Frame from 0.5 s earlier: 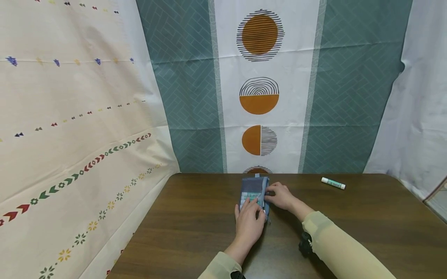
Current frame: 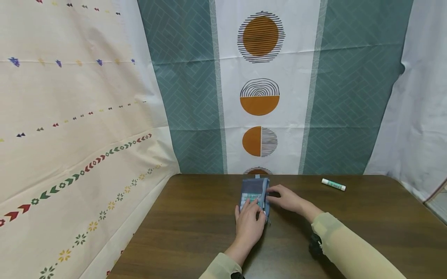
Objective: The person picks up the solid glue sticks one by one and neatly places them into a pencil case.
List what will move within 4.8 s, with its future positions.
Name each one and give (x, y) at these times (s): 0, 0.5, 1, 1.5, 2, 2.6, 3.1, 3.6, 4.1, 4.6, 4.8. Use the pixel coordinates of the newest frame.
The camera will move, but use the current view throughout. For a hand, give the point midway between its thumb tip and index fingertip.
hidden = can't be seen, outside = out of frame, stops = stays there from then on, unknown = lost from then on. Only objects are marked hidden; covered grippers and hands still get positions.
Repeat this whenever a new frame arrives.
right hand: (265, 195) (277, 194) (295, 189) (313, 187) (330, 184) (344, 185) (346, 187) (344, 187) (344, 188) (342, 191) (343, 192)

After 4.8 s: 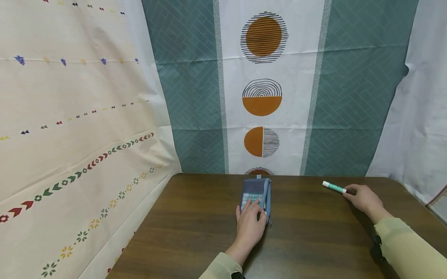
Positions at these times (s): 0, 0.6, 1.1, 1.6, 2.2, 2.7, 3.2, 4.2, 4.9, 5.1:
white and green glue stick: (335, 187) (334, 187) (336, 187) (323, 184) (302, 186) (287, 190) (280, 191) (267, 189) (259, 190) (258, 191)
right hand: (344, 193) (341, 193) (346, 191) (332, 188) (310, 191) (294, 195) (287, 195) (273, 192) (267, 192) (266, 192)

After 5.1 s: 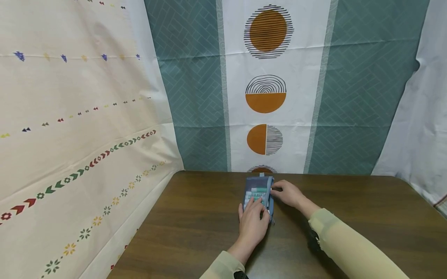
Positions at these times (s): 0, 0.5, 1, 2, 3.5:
right hand: (269, 190) (268, 190) (268, 191) (267, 193) (284, 200)

